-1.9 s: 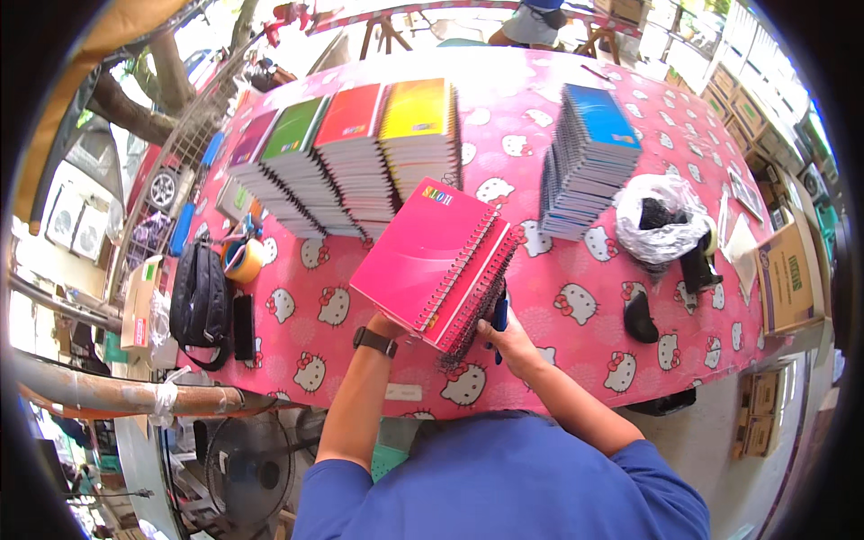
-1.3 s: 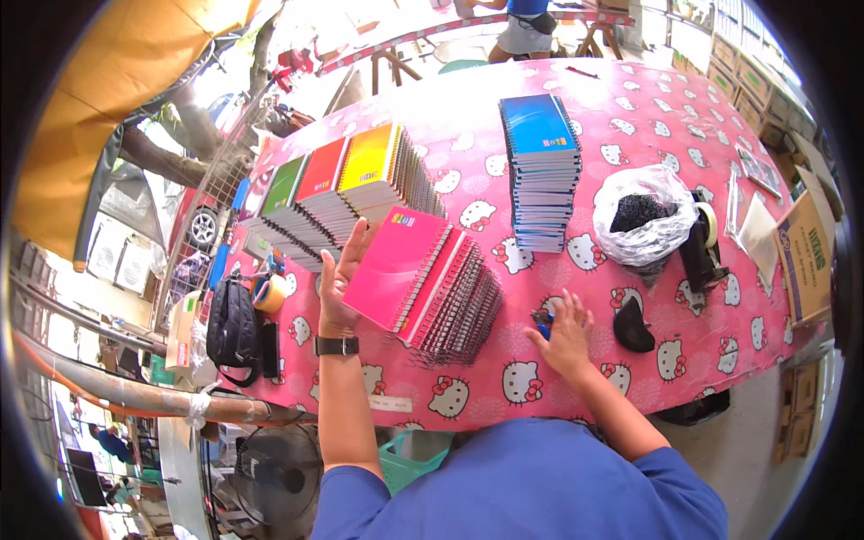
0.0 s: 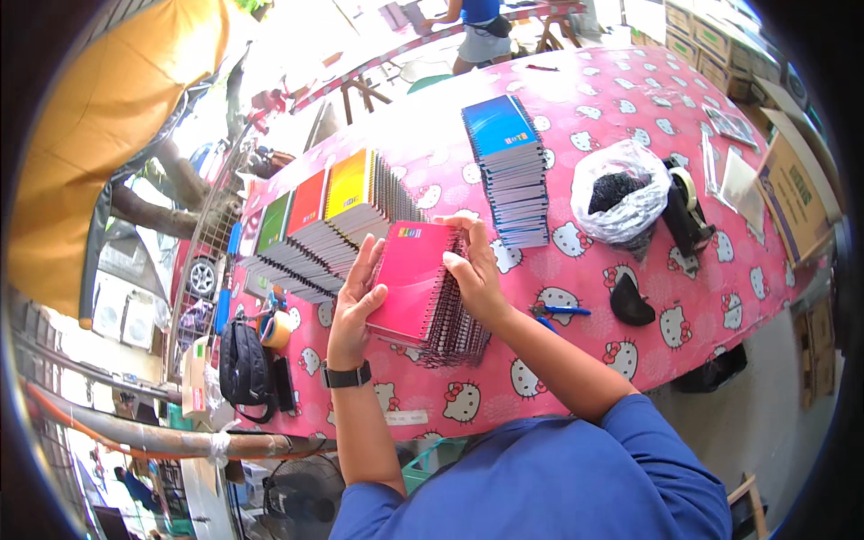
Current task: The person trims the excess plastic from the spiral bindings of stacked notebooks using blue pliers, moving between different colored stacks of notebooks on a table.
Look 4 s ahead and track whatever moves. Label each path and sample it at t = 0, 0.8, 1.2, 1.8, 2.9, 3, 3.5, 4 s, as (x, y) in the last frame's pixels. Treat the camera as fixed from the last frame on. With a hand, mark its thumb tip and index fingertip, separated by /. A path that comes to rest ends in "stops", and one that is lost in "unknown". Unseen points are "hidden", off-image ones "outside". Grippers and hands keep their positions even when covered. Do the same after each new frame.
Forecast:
blue-handled cutting pliers: (551, 315) (551, 315) (551, 315) (484, 326) (476, 330) (474, 329) (479, 332) (482, 337)
left hand: (382, 284)/(375, 240) (324, 313)/(350, 283) (418, 362)/(403, 372) (421, 350)/(403, 371) (420, 361)/(410, 360) (424, 359)/(413, 358) (423, 362)/(412, 362) (431, 363)/(421, 362)
right hand: (447, 253)/(446, 220) (408, 249)/(415, 218) (558, 347)/(567, 308) (490, 352)/(477, 312) (485, 349)/(475, 314) (482, 340)/(475, 308) (487, 350)/(478, 305) (497, 353)/(488, 325)

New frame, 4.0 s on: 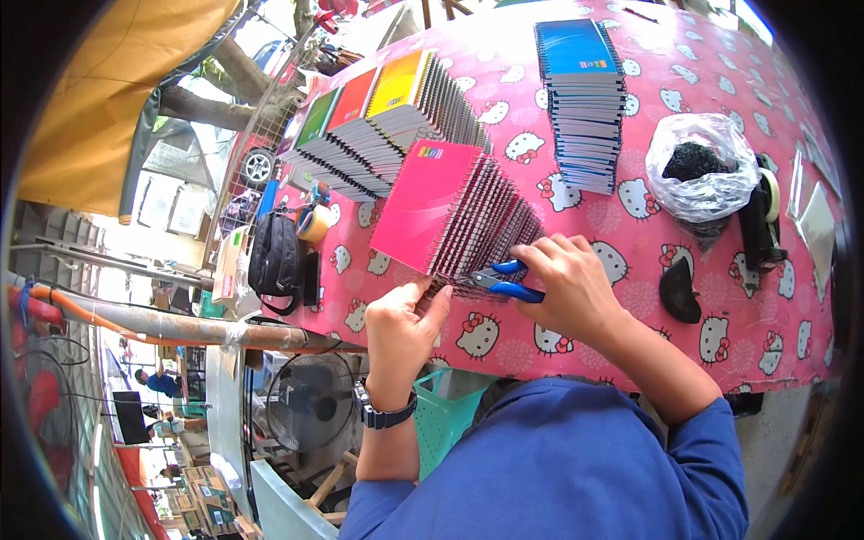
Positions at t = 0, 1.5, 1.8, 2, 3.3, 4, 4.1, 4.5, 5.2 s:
blue-handled cutting pliers: (499, 281) (672, 305) (615, 296) (542, 293) (500, 285) (516, 273) (511, 276) (517, 277) (508, 283)
left hand: (448, 291)/(439, 286) (682, 216)/(680, 156) (502, 343)/(500, 322) (459, 318)/(434, 295) (459, 294)/(447, 284) (456, 293)/(447, 285) (457, 293)/(448, 284) (457, 294)/(445, 286) (460, 295)/(457, 289)
right hand: (523, 298)/(522, 264) (643, 325)/(662, 301) (608, 318)/(624, 299) (554, 311)/(560, 277) (520, 311)/(529, 280) (528, 292)/(534, 251) (523, 290)/(530, 254) (529, 296)/(536, 263) (522, 301)/(530, 268)

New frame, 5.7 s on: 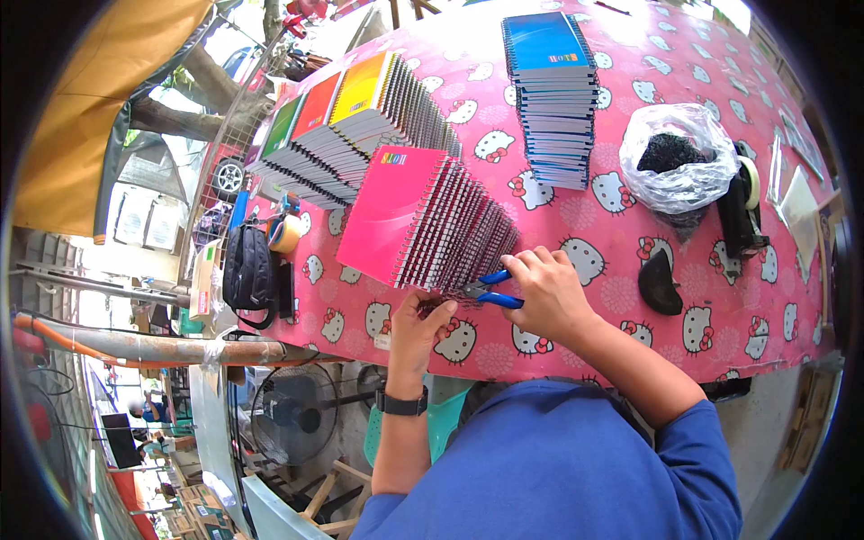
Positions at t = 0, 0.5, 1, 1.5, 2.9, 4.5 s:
blue-handled cutting pliers: (490, 289) (487, 295) (488, 291) (483, 292) (494, 296) (510, 288)
left hand: (447, 297)/(440, 299) (451, 297)/(443, 298) (453, 299)/(442, 298) (450, 297)/(440, 298) (459, 300)/(450, 299) (469, 302)/(459, 302)
right hand: (505, 301)/(512, 268) (503, 307)/(516, 288) (505, 304)/(508, 268) (502, 308)/(510, 280) (506, 307)/(519, 288) (521, 303)/(531, 283)

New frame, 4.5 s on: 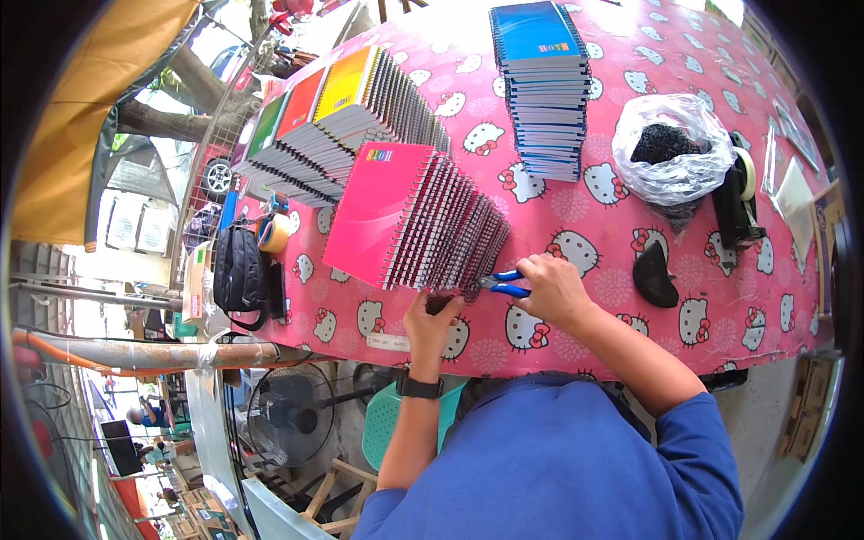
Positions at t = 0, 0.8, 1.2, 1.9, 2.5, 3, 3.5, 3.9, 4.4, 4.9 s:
blue-handled cutting pliers: (502, 283) (533, 281) (574, 313) (498, 287) stops
left hand: (460, 298)/(450, 298) (456, 302)/(452, 292) (676, 157)/(631, 96) (465, 306)/(446, 295) (464, 297)/(455, 293) (465, 297)/(454, 293) (462, 297)/(452, 293) (467, 298)/(457, 292) (465, 297)/(461, 296) (473, 301)/(466, 293)
right hand: (514, 299)/(523, 278) (540, 295)/(551, 275) (578, 324)/(590, 302) (514, 299)/(519, 272) (512, 303)/(512, 274) (519, 298)/(522, 274) (519, 301)/(522, 279) (513, 299)/(515, 279) (514, 298)/(517, 274) (517, 296)/(518, 272)

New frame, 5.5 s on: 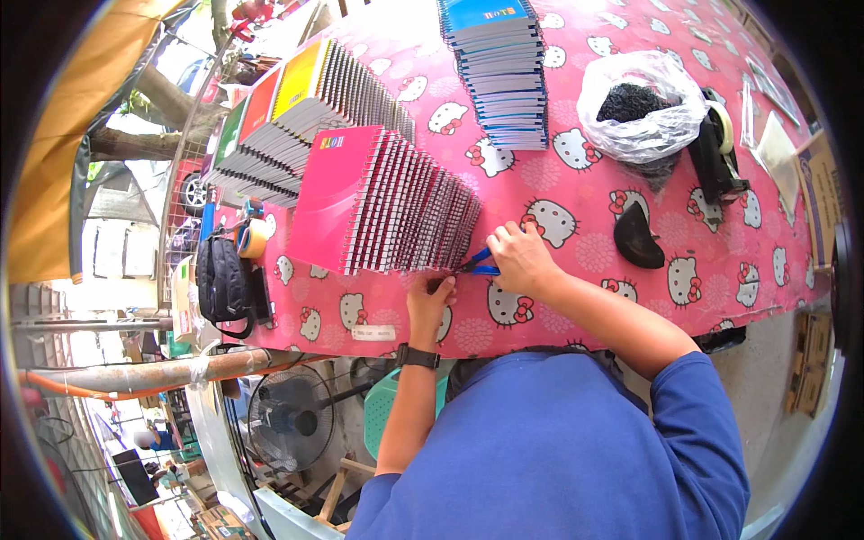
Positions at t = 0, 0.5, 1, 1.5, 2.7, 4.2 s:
blue-handled cutting pliers: (475, 263) (479, 262) (506, 268) (587, 278) (417, 272) (430, 268)
bunch of dark spiral binding clippings: (435, 285) (436, 283) (455, 299) hidden hidden hidden
left hand: (450, 277)/(445, 276) (452, 275)/(445, 271) (473, 289)/(463, 283) (634, 109)/(564, 25) (393, 218)/(318, 142) (388, 224)/(311, 138)
right hand: (502, 271)/(499, 249) (505, 264)/(501, 247) (528, 278)/(533, 267) (579, 298)/(588, 277) (437, 294)/(412, 256) (447, 294)/(422, 257)

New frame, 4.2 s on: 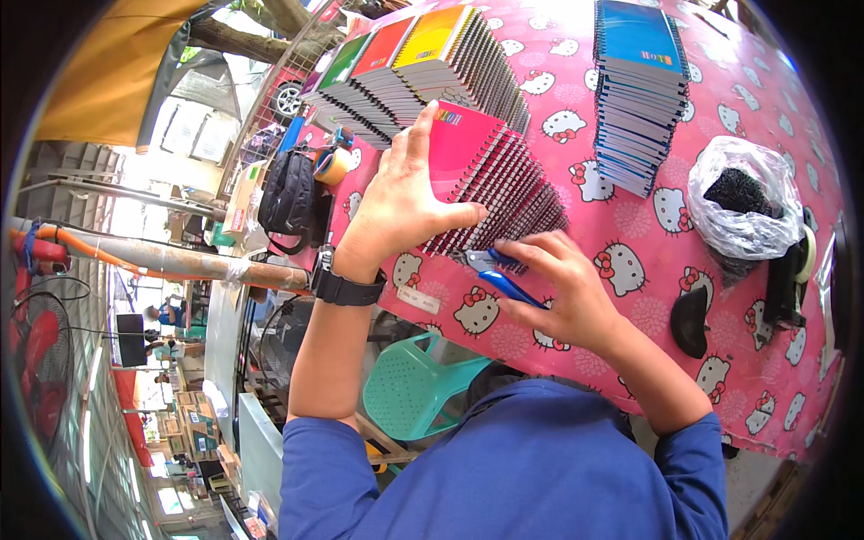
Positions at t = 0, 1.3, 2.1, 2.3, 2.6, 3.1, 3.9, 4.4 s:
right hand: (506, 303)/(497, 259) (516, 298)/(510, 251) (514, 301)/(500, 275) (510, 310)/(501, 274) (522, 300)/(515, 248) (519, 307)/(518, 258) (522, 305)/(515, 261) (518, 306)/(515, 269)

